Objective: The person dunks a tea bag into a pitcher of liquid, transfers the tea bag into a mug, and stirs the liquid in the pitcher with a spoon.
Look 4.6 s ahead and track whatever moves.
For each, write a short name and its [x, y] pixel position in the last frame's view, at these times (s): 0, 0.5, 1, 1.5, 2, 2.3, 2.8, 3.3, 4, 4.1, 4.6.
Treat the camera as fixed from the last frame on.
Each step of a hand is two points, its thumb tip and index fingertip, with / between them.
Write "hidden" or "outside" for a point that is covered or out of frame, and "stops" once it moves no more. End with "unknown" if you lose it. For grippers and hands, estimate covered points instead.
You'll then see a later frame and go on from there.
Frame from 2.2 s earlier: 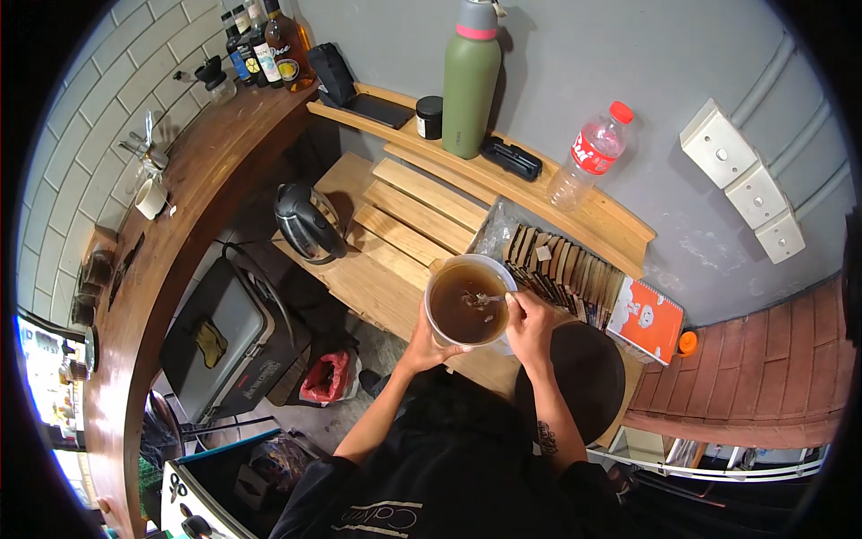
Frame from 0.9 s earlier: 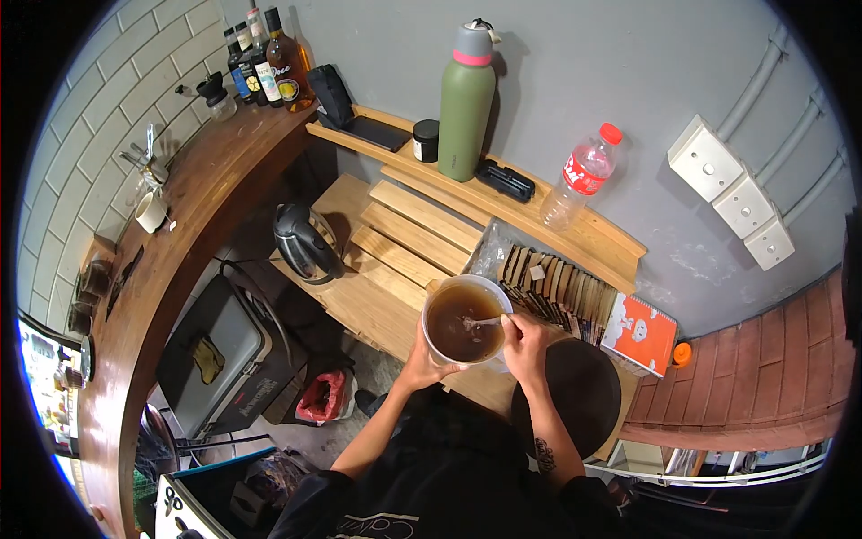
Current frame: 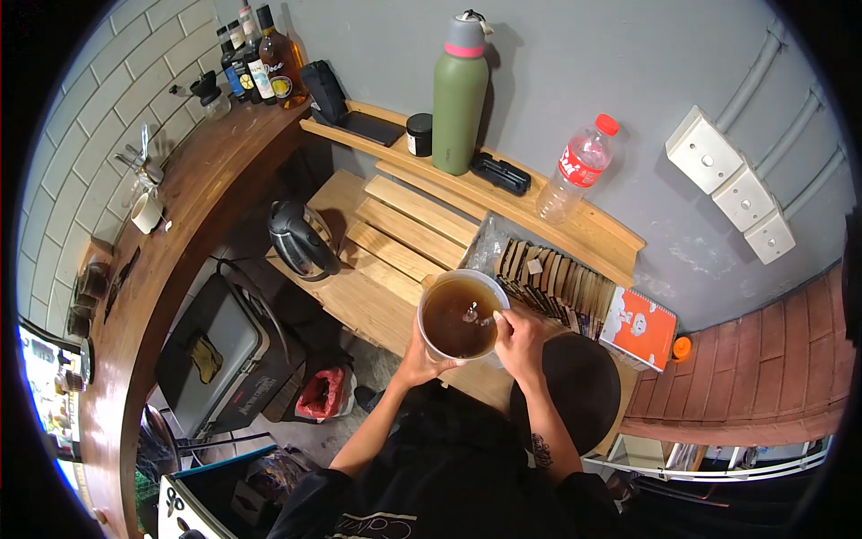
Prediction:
right hand: [497, 313]/[501, 321] [498, 312]/[504, 323] [500, 311]/[505, 321] [501, 312]/[504, 319] [502, 310]/[505, 320] [504, 311]/[506, 318] [506, 313]/[508, 321] [510, 312]/[510, 316] [512, 315]/[512, 321] [509, 318]/[509, 323] [526, 326]/[525, 326]

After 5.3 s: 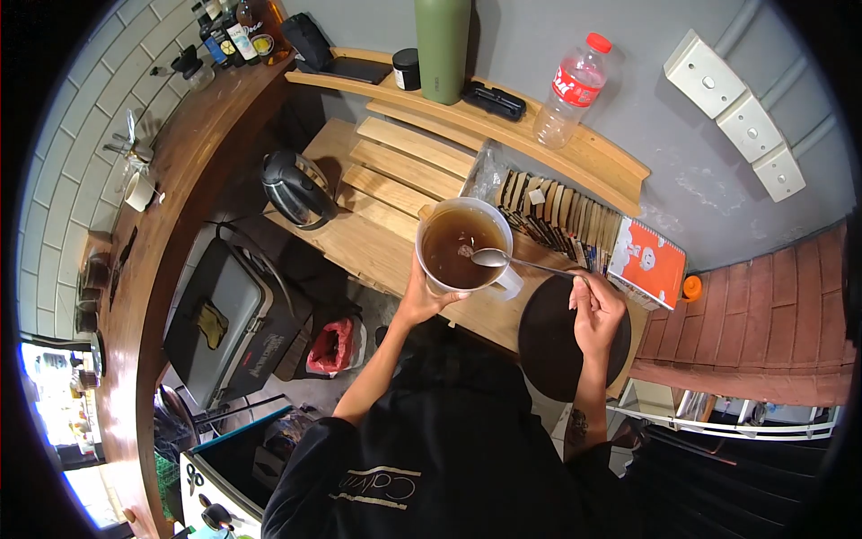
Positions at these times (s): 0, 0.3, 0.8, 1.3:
long metal spoon: [525, 264] [533, 254] [478, 220] [204, 219]
left hand: [469, 297]/[430, 233] [470, 297]/[429, 232] [406, 302]/[389, 267] [257, 315]/[255, 304]
right hand: [576, 278]/[572, 273] [588, 275]/[579, 274] [543, 227]/[535, 230] [239, 197]/[239, 204]

